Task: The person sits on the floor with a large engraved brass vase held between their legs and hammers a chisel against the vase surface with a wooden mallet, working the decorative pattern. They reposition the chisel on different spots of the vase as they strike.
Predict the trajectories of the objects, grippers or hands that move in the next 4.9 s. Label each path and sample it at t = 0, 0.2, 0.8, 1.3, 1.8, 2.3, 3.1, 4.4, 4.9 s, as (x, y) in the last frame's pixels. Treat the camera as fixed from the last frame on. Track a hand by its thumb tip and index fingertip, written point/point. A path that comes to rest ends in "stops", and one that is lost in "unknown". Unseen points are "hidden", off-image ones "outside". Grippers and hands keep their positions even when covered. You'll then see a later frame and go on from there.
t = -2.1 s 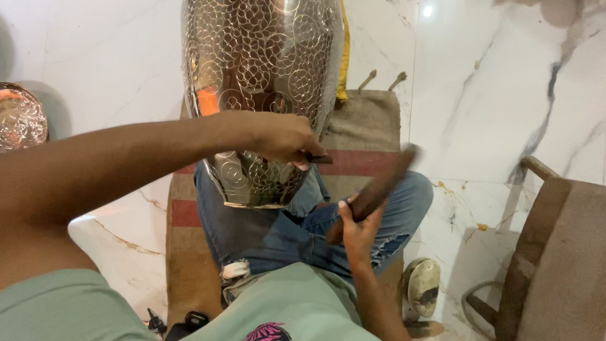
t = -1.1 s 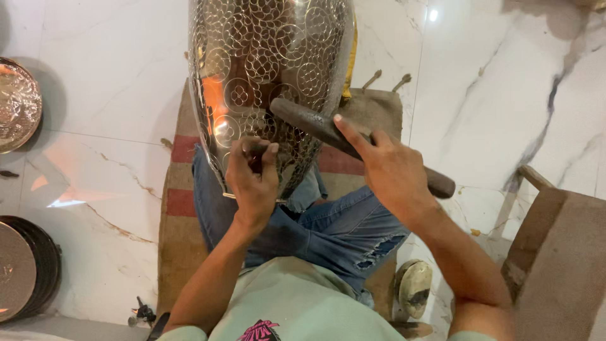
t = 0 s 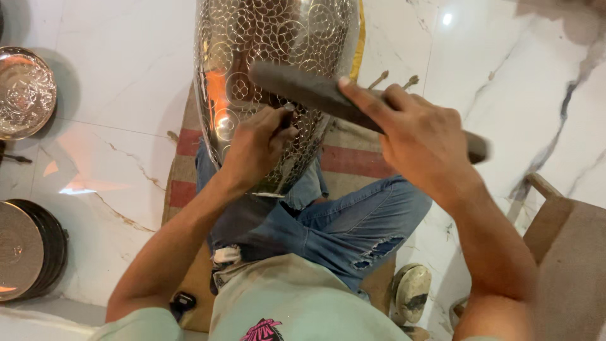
dark wooden mallet stick: (367, 110) (368, 98) (376, 144) (313, 60) (312, 151) (361, 147) (365, 82) (340, 146) (344, 125)
small metal chisel: (283, 114) (298, 119) (272, 101) (258, 130) (260, 148) (262, 164) (295, 122) (221, 136) (258, 124)
left hand: (292, 131)/(290, 113) (302, 132)/(305, 114) (299, 111)/(287, 91) (272, 133)/(264, 119) (265, 150)/(257, 143) (269, 151)/(262, 143) (300, 135)/(302, 110) (240, 124)/(230, 118) (278, 123)/(263, 104)
right hand: (387, 117)/(346, 82) (372, 132)/(391, 79) (359, 178)/(390, 141) (335, 120)/(340, 48) (295, 157)/(232, 159) (334, 139)/(268, 130) (375, 132)/(395, 73) (354, 170)/(344, 122) (359, 162)/(366, 111)

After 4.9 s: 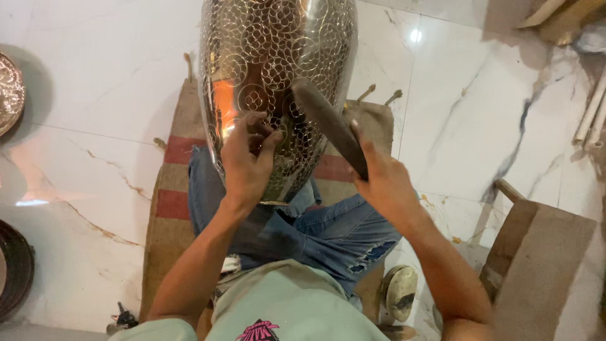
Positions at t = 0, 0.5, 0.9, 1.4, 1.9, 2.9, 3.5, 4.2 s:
dark wooden mallet stick: (339, 135) (276, 119) (319, 127) (281, 135) (344, 96) (363, 123) (353, 146) (372, 192)
small metal chisel: (259, 134) (254, 151) (251, 152) (270, 136) (290, 120) (282, 111) (316, 130) (325, 143)
left hand: (278, 132)/(264, 114) (270, 140)/(259, 131) (265, 145)/(251, 141) (265, 145)/(253, 135) (296, 135)/(298, 113) (291, 125)/(287, 100) (307, 144)/(323, 130) (312, 149)/(323, 148)
right hand: (352, 170)/(361, 123) (321, 151)/(251, 93) (323, 149)/(267, 101) (312, 137)/(232, 130) (365, 127)/(359, 73) (369, 140)/(354, 99) (356, 173)/(387, 138) (343, 198)/(371, 185)

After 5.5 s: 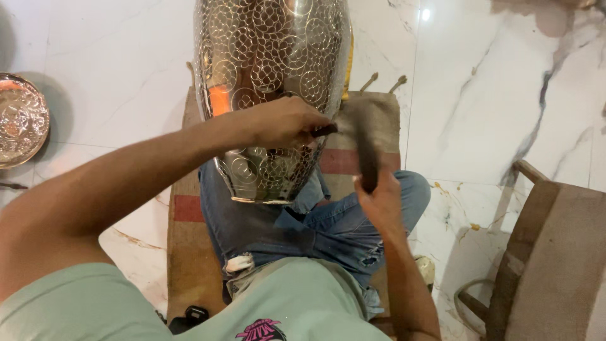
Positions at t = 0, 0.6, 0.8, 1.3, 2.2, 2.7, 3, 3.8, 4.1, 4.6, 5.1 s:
dark wooden mallet stick: (365, 154) (365, 118) (361, 124) (353, 101) (337, 109) (280, 66) (341, 43) (387, 124) (359, 140) (358, 129) (344, 67)
small metal chisel: (323, 131) (286, 117) (286, 119) (284, 116) (258, 115) (265, 111) (290, 105) (319, 126) (324, 116) (319, 113) (256, 99)
left hand: (313, 146)/(328, 132) (294, 131)/(292, 111) (290, 130)/(284, 112) (294, 131)/(287, 112) (277, 116)/(260, 102) (276, 115)/(274, 104) (297, 118)/(297, 99) (309, 140)/(317, 130) (311, 135)/(327, 120) (311, 129)/(314, 121) (281, 106)/(269, 91)
right hand: (355, 177)/(371, 154) (377, 135)/(338, 93) (375, 140)/(345, 96) (369, 129)/(359, 82) (367, 154)/(359, 103) (344, 100)/(304, 41) (361, 108)/(355, 59) (354, 171)/(371, 160) (344, 184)/(361, 163) (360, 167)/(377, 128) (373, 122)/(375, 61)

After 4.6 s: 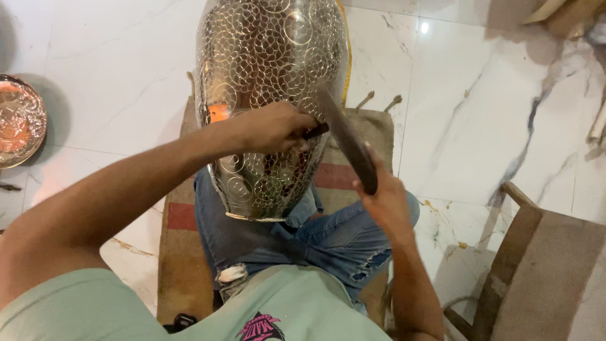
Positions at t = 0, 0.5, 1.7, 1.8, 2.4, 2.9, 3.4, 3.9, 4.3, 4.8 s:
dark wooden mallet stick: (352, 147) (340, 92) (349, 121) (382, 102) (409, 175) (345, 102) (339, 88) (334, 79) (353, 160) (362, 123)
small metal chisel: (315, 131) (254, 117) (297, 121) (301, 124) (318, 139) (291, 113) (261, 114) (294, 113) (318, 132) (309, 118)
left hand: (307, 146)/(310, 138) (278, 124)/(267, 109) (298, 136)/(303, 120) (301, 138)/(310, 121) (308, 149)/(325, 142) (294, 130)/(299, 108) (278, 121)/(267, 102) (297, 129)/(301, 105) (306, 143)/(325, 132) (304, 132)/(317, 114)
right hand: (353, 183)/(371, 147) (366, 144)/(369, 88) (369, 156)/(364, 110) (363, 154)/(395, 111) (362, 191)/(391, 173) (367, 146)/(381, 90) (361, 109)/(329, 62) (363, 133)/(368, 80) (350, 199)/(368, 164) (361, 164)/(386, 122)

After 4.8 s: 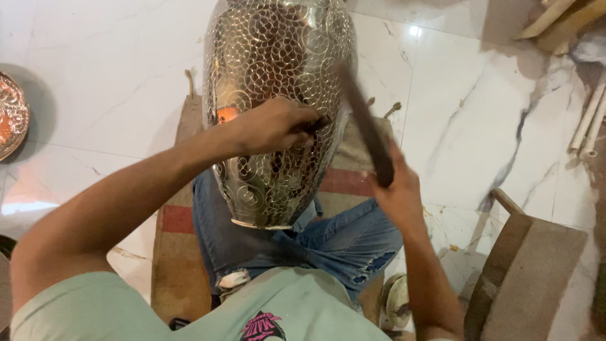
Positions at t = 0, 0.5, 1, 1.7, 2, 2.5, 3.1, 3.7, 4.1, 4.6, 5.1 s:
dark wooden mallet stick: (367, 131) (358, 105) (363, 111) (390, 168) (360, 171) (375, 135) (315, 84) (324, 230) stops
small metal chisel: (316, 124) (283, 122) (318, 128) (331, 152) (340, 142) (328, 135) (287, 125) (180, 179) (199, 164) (202, 174) (202, 174)
left hand: (312, 139)/(325, 121) (295, 132)/(291, 118) (317, 143)/(324, 115) (321, 161)/(332, 157) (326, 156)/(343, 147) (319, 147)/(333, 135) (299, 135)/(296, 117) (189, 161)/(185, 156) (207, 143)/(210, 142) (209, 163)/(199, 158) (206, 166)/(201, 160)
right hand: (363, 170)/(391, 131) (370, 120)/(332, 63) (371, 162)/(381, 113) (347, 193)/(362, 181) (337, 206)/(354, 190) (357, 178)/(375, 161) (377, 137)/(347, 95) (371, 188)/(382, 179) (342, 223)/(355, 199) outside/(379, 328) outside

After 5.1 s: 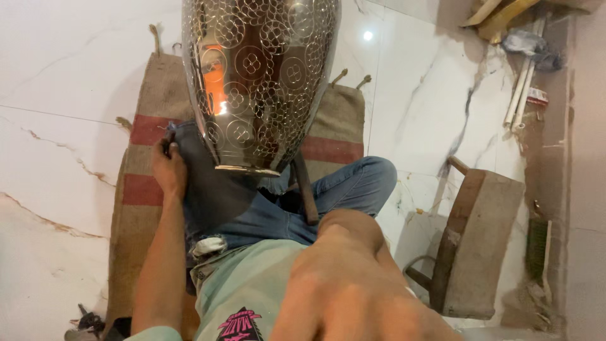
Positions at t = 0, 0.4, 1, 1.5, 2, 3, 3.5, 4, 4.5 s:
dark wooden mallet stick: (305, 188) (305, 188) (411, 198) (388, 204) (367, 209) (372, 191) (382, 142) (340, 57) (343, 28)
small metal chisel: (168, 144) (167, 148) (170, 148) (160, 163) (139, 153) (119, 159) (225, 77) (235, 88) (240, 93)
left hand: (172, 135)/(166, 129) (168, 137)/(161, 133) (187, 136)/(161, 136) (172, 153)/(148, 151) (151, 133)/(137, 152) (125, 145)/(113, 143) (249, 78)/(233, 69) (258, 87)/(243, 79) (257, 87)/(244, 80)
right hand: outside/(366, 313) (336, 151)/(344, 143) (383, 218)/(416, 211) (338, 207)/(357, 204) (338, 192)/(358, 189) (357, 187)/(356, 191) (345, 163)/(375, 144) (355, 79)/(307, 36) (325, 46)/(252, 1)

